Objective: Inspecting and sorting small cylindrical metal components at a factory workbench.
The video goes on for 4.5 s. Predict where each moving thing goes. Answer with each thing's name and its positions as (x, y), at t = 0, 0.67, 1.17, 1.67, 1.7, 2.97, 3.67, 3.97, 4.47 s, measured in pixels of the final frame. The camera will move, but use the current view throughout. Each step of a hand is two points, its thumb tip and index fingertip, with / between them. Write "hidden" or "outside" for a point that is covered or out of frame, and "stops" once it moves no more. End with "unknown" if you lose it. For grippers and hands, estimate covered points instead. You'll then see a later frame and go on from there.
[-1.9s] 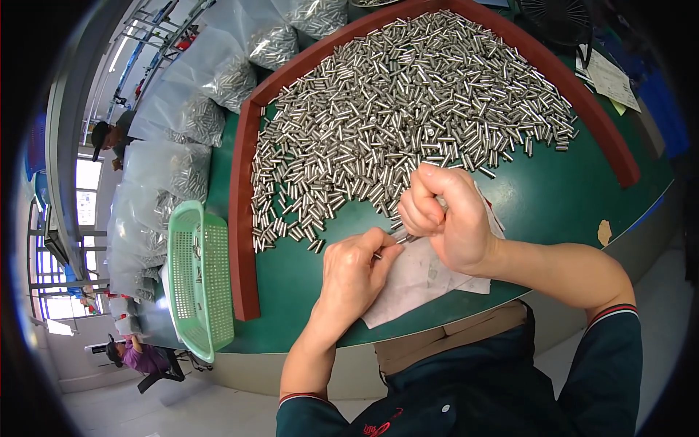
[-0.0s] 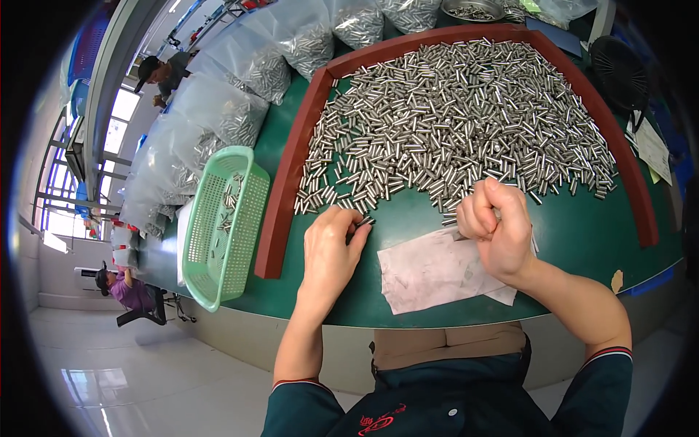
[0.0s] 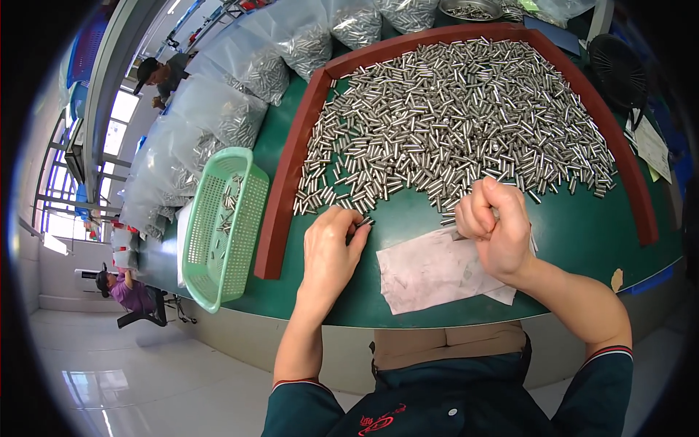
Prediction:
small steel cylinder: hidden hidden (406, 210) hidden hidden (408, 196) (434, 242) stops
left hand: (361, 231)/(355, 226) (411, 211)/(387, 215) (405, 217)/(403, 208) (420, 213)/(423, 204) (419, 215)/(422, 205) (406, 199)/(408, 196) (433, 247)/(428, 240) stops

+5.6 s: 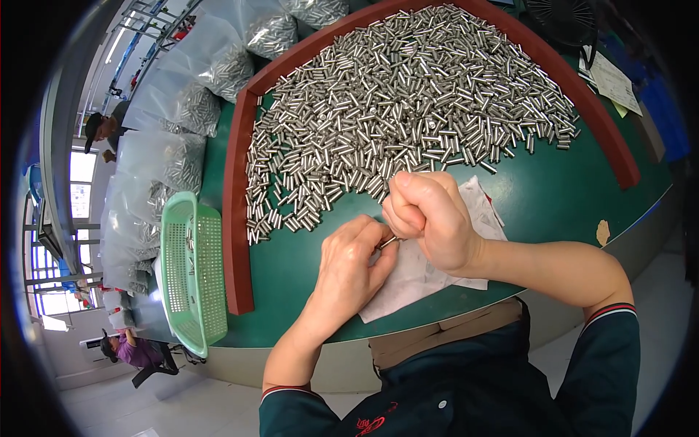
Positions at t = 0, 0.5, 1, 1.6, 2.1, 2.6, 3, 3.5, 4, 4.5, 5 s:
gray metal hand tool: (400, 237) hidden hidden (413, 225) (412, 226) (411, 227) (410, 228) (413, 227) (413, 228) (412, 231) hidden
small steel cylinder: (388, 243) (386, 243) (376, 233) (361, 218) (353, 211) hidden hidden hidden hidden hidden hidden
small steel cylinder: hidden hidden hidden hidden hidden hidden hidden (346, 214) (352, 211) (393, 240) (394, 239)

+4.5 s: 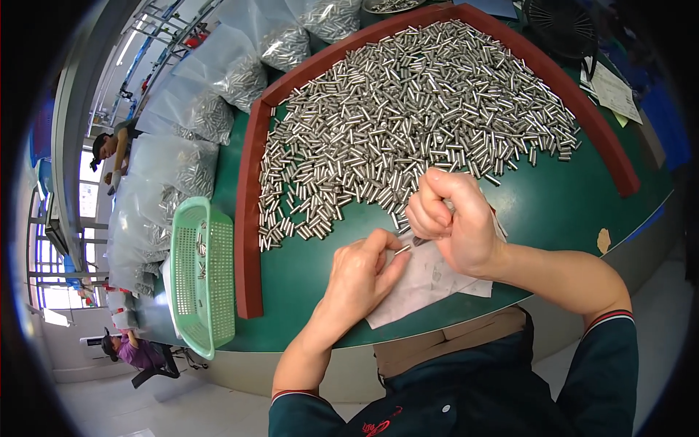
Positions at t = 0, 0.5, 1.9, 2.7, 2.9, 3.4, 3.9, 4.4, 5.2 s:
gray metal hand tool: (421, 240) hidden hidden (410, 246) (410, 248) (416, 242) (412, 248) (412, 239) (412, 225)
small steel cylinder: hidden hidden hidden hidden (338, 220) (400, 251) (400, 251) (395, 239) (373, 236)
left hand: (399, 257)/(390, 251) (397, 256)/(389, 257) (399, 254)/(389, 258) (338, 213)/(329, 207) (347, 210)/(342, 208) (392, 256)/(386, 254) (392, 257)/(385, 255) (394, 257)/(388, 257) (364, 234)/(365, 234)

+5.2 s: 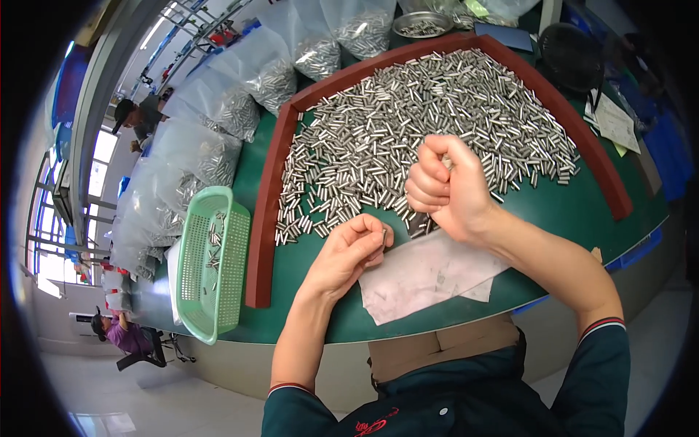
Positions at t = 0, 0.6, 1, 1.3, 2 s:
small steel cylinder: (384, 237) (370, 219) (352, 234) hidden hidden
left hand: (377, 234)/(378, 235) (365, 217)/(374, 211) (337, 209)/(349, 220) (353, 211)/(351, 211) (359, 205)/(357, 204)
right hand: (428, 141)/(448, 176) (443, 149)/(463, 182) (443, 151)/(463, 184) unknown

